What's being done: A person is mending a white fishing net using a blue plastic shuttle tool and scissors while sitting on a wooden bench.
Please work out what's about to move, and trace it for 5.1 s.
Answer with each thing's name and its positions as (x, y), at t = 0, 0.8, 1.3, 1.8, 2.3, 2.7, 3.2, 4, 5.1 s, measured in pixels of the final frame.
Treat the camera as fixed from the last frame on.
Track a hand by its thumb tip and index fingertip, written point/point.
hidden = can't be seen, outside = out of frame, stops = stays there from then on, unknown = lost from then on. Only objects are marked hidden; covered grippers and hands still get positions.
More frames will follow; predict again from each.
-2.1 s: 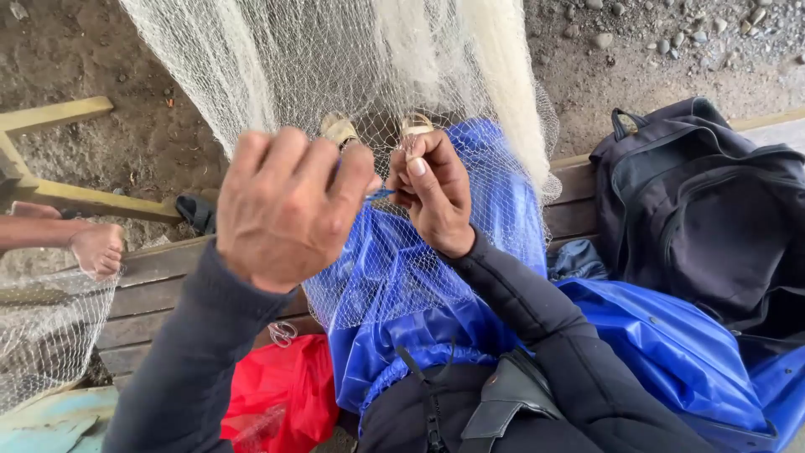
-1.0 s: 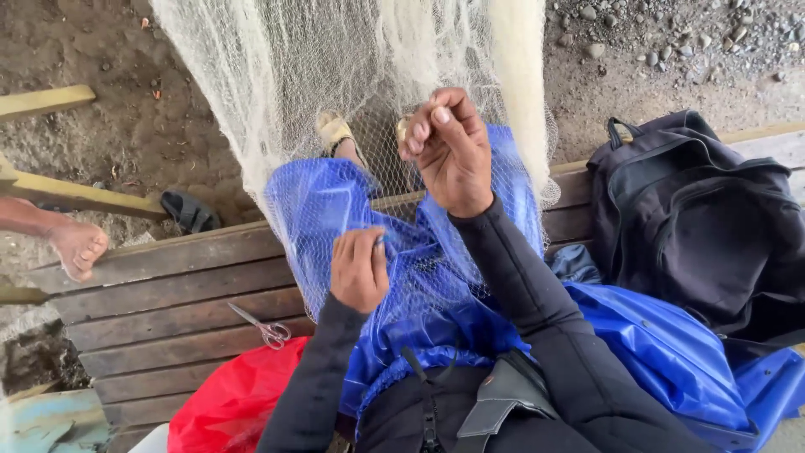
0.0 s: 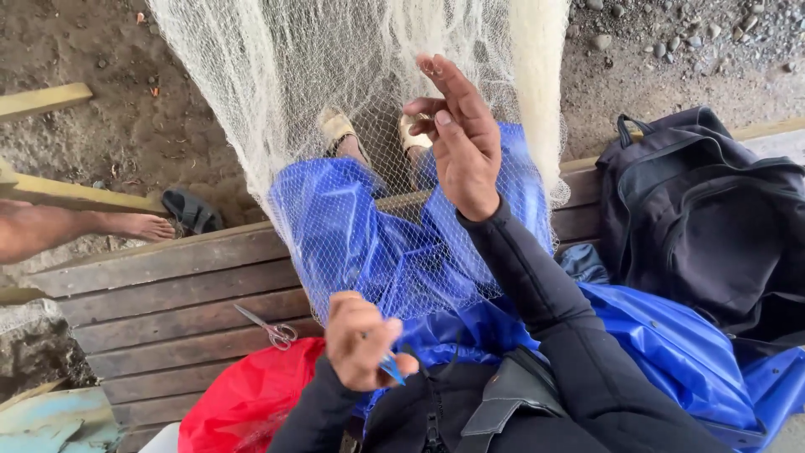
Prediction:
blue plastic netting shuttle: (387, 365) (446, 351) (458, 336) (454, 333) (461, 351) (425, 338) (328, 244) (433, 191) (483, 162)
white fishing net: (387, 126) (391, 121) (395, 126) (391, 129) (387, 127) (390, 128) (400, 138) (406, 128) (382, 96)
left hand: (410, 367)/(394, 324) (458, 350)/(459, 312) (467, 343)/(474, 310) (460, 338)/(460, 321) (466, 356)/(468, 342) (423, 338)/(434, 336) (303, 228)/(344, 236) (434, 190)/(423, 183) (504, 151)/(487, 170)
right hand: (440, 112)/(446, 62) (440, 112)/(444, 106) (442, 180)/(447, 179) (423, 177)/(430, 177) (419, 176)/(423, 168) (438, 166)/(432, 169) (467, 198)/(459, 200) (467, 195)/(462, 196) (462, 175)/(461, 170)

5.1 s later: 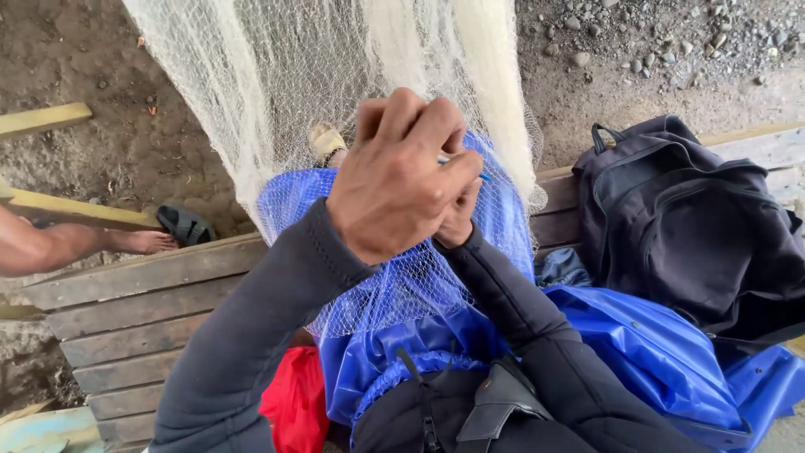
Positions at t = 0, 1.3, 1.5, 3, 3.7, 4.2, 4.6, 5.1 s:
blue plastic netting shuttle: (447, 162) (409, 216) (341, 209) hidden hidden hidden (337, 244) (372, 183)
white fishing net: (358, 107) (365, 126) (361, 119) (367, 136) (363, 138) (363, 137) (364, 138) (377, 131)
left hand: (465, 152)/(451, 170) (428, 209)/(420, 172) (343, 220)/(398, 200) (380, 245)/(402, 218) (389, 243)/(408, 219) (406, 276)/(429, 248) (349, 238)/(369, 199) (367, 187)/(378, 173)
right hand: (436, 179)/(436, 175) (413, 165)/(407, 169) (413, 162)/(417, 154) (414, 188)/(411, 181) (418, 186)/(397, 191) (400, 190)/(411, 184) (435, 166)/(441, 166) (456, 174)/(457, 173)

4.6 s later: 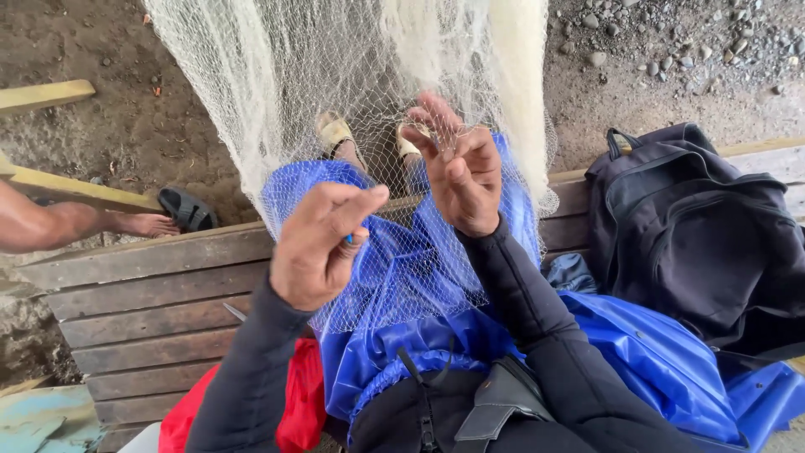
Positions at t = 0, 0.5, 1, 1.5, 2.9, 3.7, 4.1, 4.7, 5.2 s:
blue plastic netting shuttle: (348, 238) (388, 177) (416, 171) (414, 170) (417, 180) (372, 169) (358, 163) (359, 228) (368, 243)
white fishing net: (380, 130) (394, 122) (408, 127) (408, 124) (402, 125) (397, 122) (397, 124) (385, 121) (374, 128)
left hand: (361, 232)/(383, 193) (382, 181)/(395, 167) (427, 152)/(433, 155) (432, 147)/(434, 143) (433, 172)/(443, 159) (425, 156)/(421, 170) (434, 188)/(436, 191) (349, 264)/(398, 223) (368, 240)/(384, 207)
right hand: (451, 161)/(458, 162) (473, 171)/(474, 170) (460, 180)/(459, 183) (455, 175)/(458, 176) (447, 169)/(440, 170) (443, 160)/(446, 164) (443, 163)/(444, 167) (432, 162)/(437, 165) (416, 167)/(423, 167)

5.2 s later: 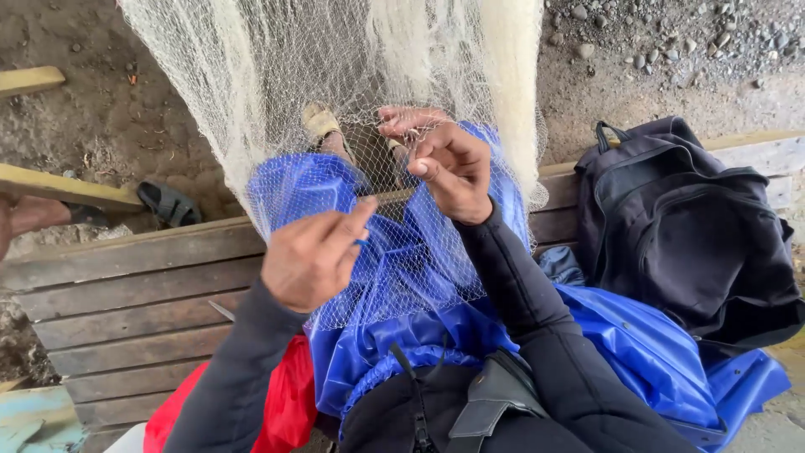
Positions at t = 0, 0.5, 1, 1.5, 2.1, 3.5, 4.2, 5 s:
blue plastic netting shuttle: (360, 239) (356, 241) (386, 254) (393, 262) (386, 254) (395, 136) (413, 141) (470, 182)
white fishing net: (365, 120) (369, 120) (366, 121) (373, 122) (382, 126) (380, 112) (379, 105) (381, 118)
left hand: (359, 236)/(376, 202) (394, 241)/(418, 215) (386, 241)/(418, 219) (397, 249)/(423, 220) (397, 240)/(407, 214) (434, 120)/(436, 143) (457, 152)/(445, 145) (486, 196)/(502, 139)
right hand: (408, 160)/(415, 160) (400, 166)/(404, 169) (415, 163)/(419, 164) (437, 129)/(430, 100) (438, 157)/(429, 138) (514, 131)/(513, 134) (512, 129)/(512, 133) (495, 167)/(513, 119)

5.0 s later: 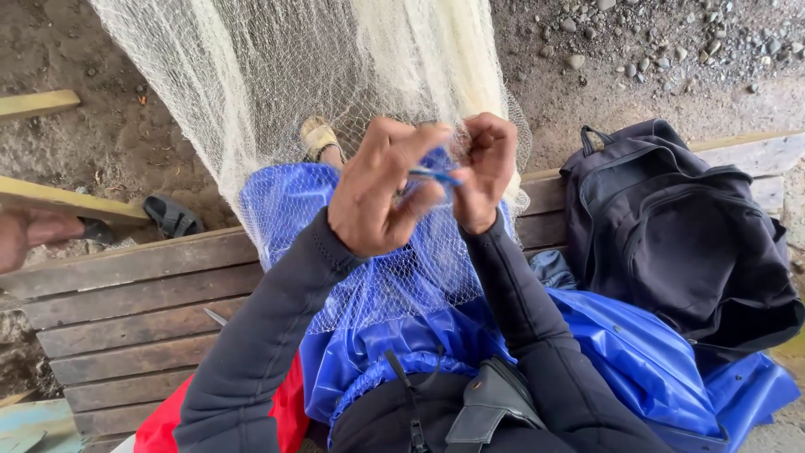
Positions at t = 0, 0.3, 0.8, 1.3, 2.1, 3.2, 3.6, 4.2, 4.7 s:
blue plastic netting shuttle: (421, 174) (374, 201) (355, 268) (378, 265) (384, 269) (398, 284) (405, 277) (406, 270) (393, 229)
white fishing net: (346, 120) (348, 124) (349, 132) (351, 130) (353, 137) (350, 143) (352, 139) (349, 133) (347, 132)
left hand: (437, 187)/(449, 132) (381, 243)/(395, 217) (370, 264)/(358, 216) (393, 260)/(389, 219) (403, 263)/(387, 217) (424, 280)/(406, 226) (428, 274)/(413, 224) (426, 263)/(418, 218) (328, 213)/(335, 170)
right hand: (456, 164)/(474, 118) (395, 149)/(459, 102) (399, 138)/(447, 109) (416, 141)/(421, 134) (366, 159)/(383, 127) (418, 159)/(414, 150) (391, 155)/(390, 153) (403, 142)/(400, 144) (432, 127)/(423, 127)

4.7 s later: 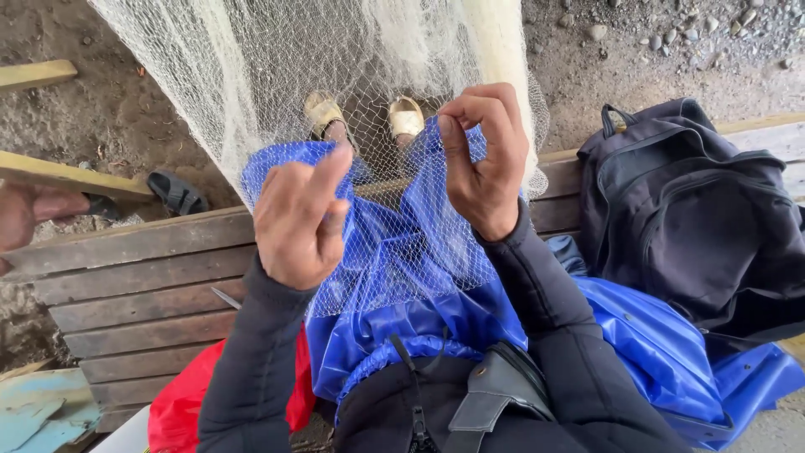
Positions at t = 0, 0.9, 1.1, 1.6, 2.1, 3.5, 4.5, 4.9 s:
blue plastic netting shuttle: (406, 217) (377, 121) (381, 122) (423, 136) (339, 179) (358, 174) (362, 184) (359, 191)
left hand: (338, 201)/(346, 155) (397, 114)/(406, 109) (421, 118)/(415, 108) (459, 132)/(470, 125) (361, 197)/(340, 136) (380, 165)/(399, 146) (378, 176)/(401, 159) (378, 180)/(403, 164)
right hand: (451, 108)/(442, 108) (462, 109)/(454, 113) (464, 108)/(456, 111) (454, 122)/(446, 127) (426, 108)/(423, 122) (383, 130)/(400, 93) stops

